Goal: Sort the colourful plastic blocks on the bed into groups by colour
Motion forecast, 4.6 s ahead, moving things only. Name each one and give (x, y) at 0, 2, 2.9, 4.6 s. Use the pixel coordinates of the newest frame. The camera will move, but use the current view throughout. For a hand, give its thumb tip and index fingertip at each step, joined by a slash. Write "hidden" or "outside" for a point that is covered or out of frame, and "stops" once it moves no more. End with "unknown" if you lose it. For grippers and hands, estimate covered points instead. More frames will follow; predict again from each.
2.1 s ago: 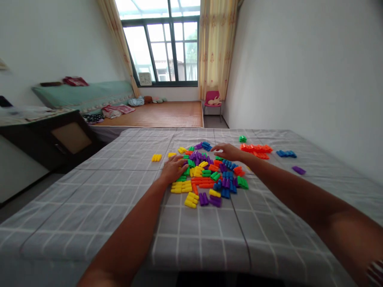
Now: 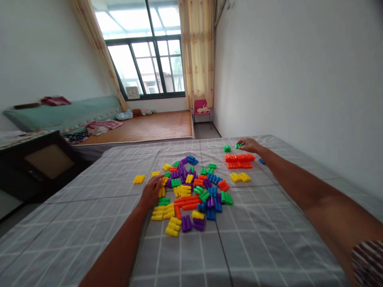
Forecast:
green plastic block: hidden (191, 165) hidden (235, 148)
right hand: (239, 148)/(237, 146) (192, 168)/(189, 162) unknown

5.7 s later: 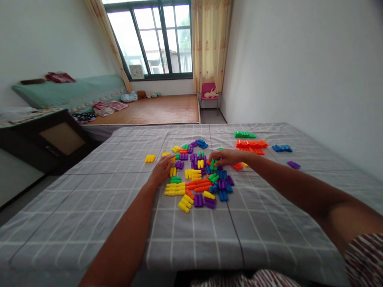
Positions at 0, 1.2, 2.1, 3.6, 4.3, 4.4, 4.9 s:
green plastic block: (212, 164) (230, 136) stops
right hand: (215, 168)/(210, 166) (232, 135)/(226, 134) (225, 153)/(217, 143) (223, 172)/(216, 160) (202, 161)/(195, 157) (202, 158)/(196, 155) (196, 179)/(191, 175)

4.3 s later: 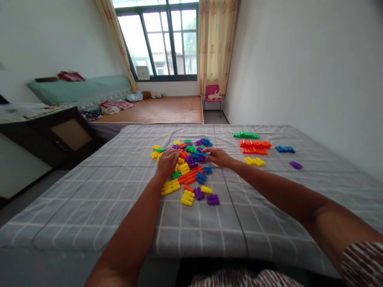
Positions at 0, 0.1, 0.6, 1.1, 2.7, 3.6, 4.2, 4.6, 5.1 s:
green plastic block: hidden hidden hidden hidden (191, 146) (195, 138) (258, 132) (255, 136) (255, 136)
left hand: (179, 155)/(182, 154) (178, 155)/(182, 154) (177, 154)/(181, 154) (164, 151)/(168, 148) (169, 153)/(172, 152) (182, 157)/(183, 150) (182, 158)/(181, 152) (182, 157)/(182, 152) (183, 160)/(184, 151)
right hand: (207, 158)/(201, 153) (208, 154)/(202, 152) (202, 173)/(197, 170) (199, 152)/(196, 153) (190, 146)/(190, 144) (192, 140)/(195, 141) (257, 130)/(256, 130) (255, 129)/(255, 130) (197, 153)/(192, 149)

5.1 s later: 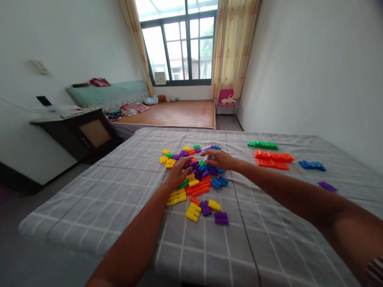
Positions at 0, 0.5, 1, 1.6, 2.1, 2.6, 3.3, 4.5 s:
green plastic block: (214, 156) (214, 156) (214, 156) (232, 155) (248, 138) (252, 142) (254, 143) hidden
green plastic block: hidden hidden hidden (224, 157) (224, 157) (224, 157) (224, 157) (252, 141)
yellow plastic block: (164, 159) (164, 159) (164, 159) (168, 160) (171, 161) (174, 162) (180, 164) hidden
left hand: (192, 168)/(193, 158) (188, 162)/(191, 159) (186, 162)/(189, 160) (164, 157)/(162, 153) (169, 158)/(170, 159) (171, 158)/(172, 159) (177, 159)/(180, 160) (178, 160)/(180, 160)
right hand: (207, 162)/(202, 157) (209, 147)/(206, 148) (219, 158)/(214, 158) (233, 158)/(229, 153) (243, 140)/(243, 136) (248, 142)/(248, 138) (227, 156)/(224, 154) (255, 143)/(252, 138)

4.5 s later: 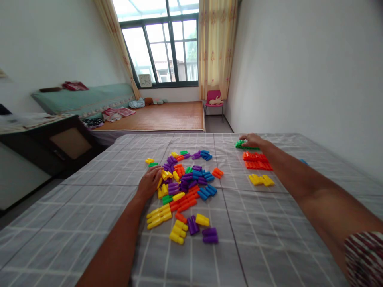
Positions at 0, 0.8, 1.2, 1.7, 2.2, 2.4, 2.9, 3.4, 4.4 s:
green plastic block: hidden (194, 172) (190, 173) (198, 169) hidden hidden hidden (197, 169) (260, 139)
left hand: (162, 171)/(165, 170) (172, 176)/(173, 172) stops
right hand: (243, 145)/(241, 140) (202, 175)/(194, 164) (194, 174)/(190, 169) (197, 173)/(198, 167) (192, 162)/(197, 167) (193, 162)/(190, 160) (193, 163)/(191, 161) (195, 160)/(193, 159) (261, 143)/(255, 136)

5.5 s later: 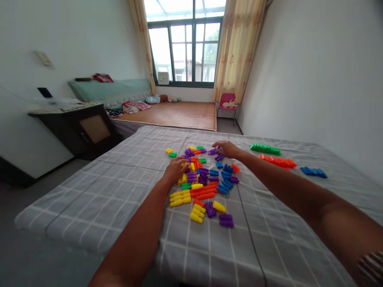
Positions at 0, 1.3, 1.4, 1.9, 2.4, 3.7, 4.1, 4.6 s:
green plastic block: (202, 160) (202, 160) (202, 160) (229, 145) (278, 142) hidden hidden hidden
green plastic block: (200, 147) (200, 147) (200, 147) (200, 147) (200, 147) (204, 152) (203, 154) (226, 146)
left hand: (189, 164)/(190, 162) (179, 158)/(181, 162) (180, 158)/(181, 163) (180, 159)/(181, 162) (180, 159)/(181, 160) (182, 160)/(183, 165) (182, 160)/(183, 163) (181, 159)/(182, 161)
right hand: (219, 150)/(214, 147) (211, 157)/(215, 157) (212, 157)/(213, 156) (228, 151)/(225, 146) (271, 146)/(272, 147) (206, 151)/(200, 151) (205, 158)/(199, 156) (228, 150)/(225, 143)

